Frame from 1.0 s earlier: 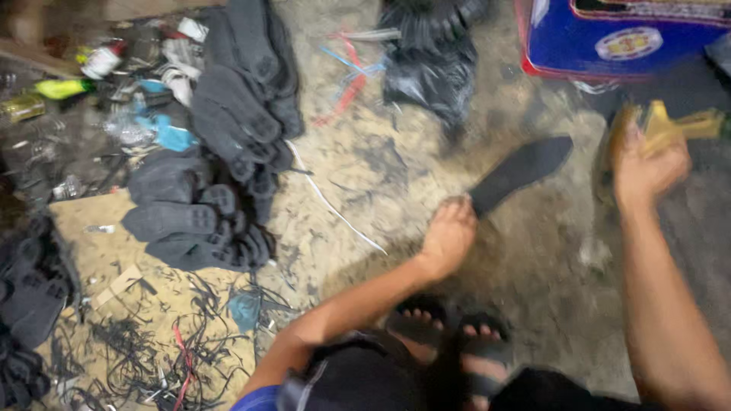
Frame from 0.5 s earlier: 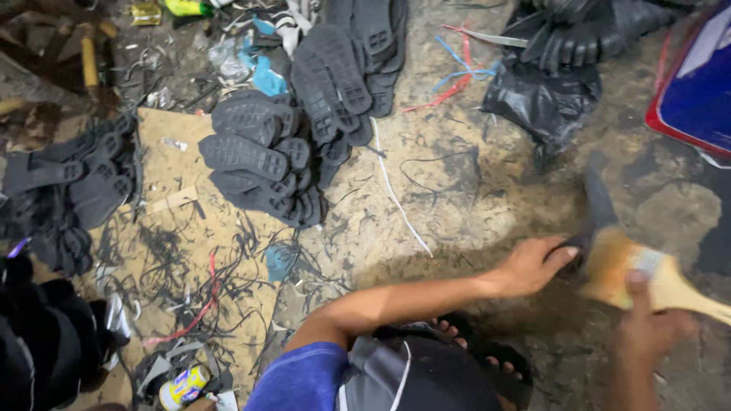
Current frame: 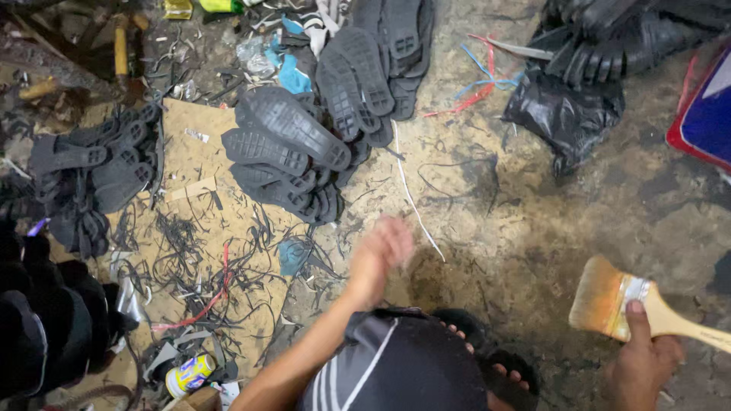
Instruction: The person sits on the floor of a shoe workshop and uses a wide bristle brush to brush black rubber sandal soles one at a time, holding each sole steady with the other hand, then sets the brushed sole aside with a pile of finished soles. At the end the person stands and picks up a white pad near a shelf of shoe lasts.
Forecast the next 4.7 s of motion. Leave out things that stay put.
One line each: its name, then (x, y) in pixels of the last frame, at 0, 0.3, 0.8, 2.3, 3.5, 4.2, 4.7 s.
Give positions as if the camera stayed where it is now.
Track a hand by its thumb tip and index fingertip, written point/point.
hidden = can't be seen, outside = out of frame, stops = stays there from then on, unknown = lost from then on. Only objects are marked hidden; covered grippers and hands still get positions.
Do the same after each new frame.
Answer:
wide wooden-handled bristle brush: (637, 308) (621, 314) hidden outside outside hidden hidden
left hand: (390, 236)/(406, 227) (439, 299)/(446, 287) (484, 304)/(499, 274) (670, 283)/(675, 265) outside unknown
right hand: (633, 309)/(642, 301) (621, 316)/(627, 312) (524, 302)/(521, 288) (683, 60)/(724, 17) unknown

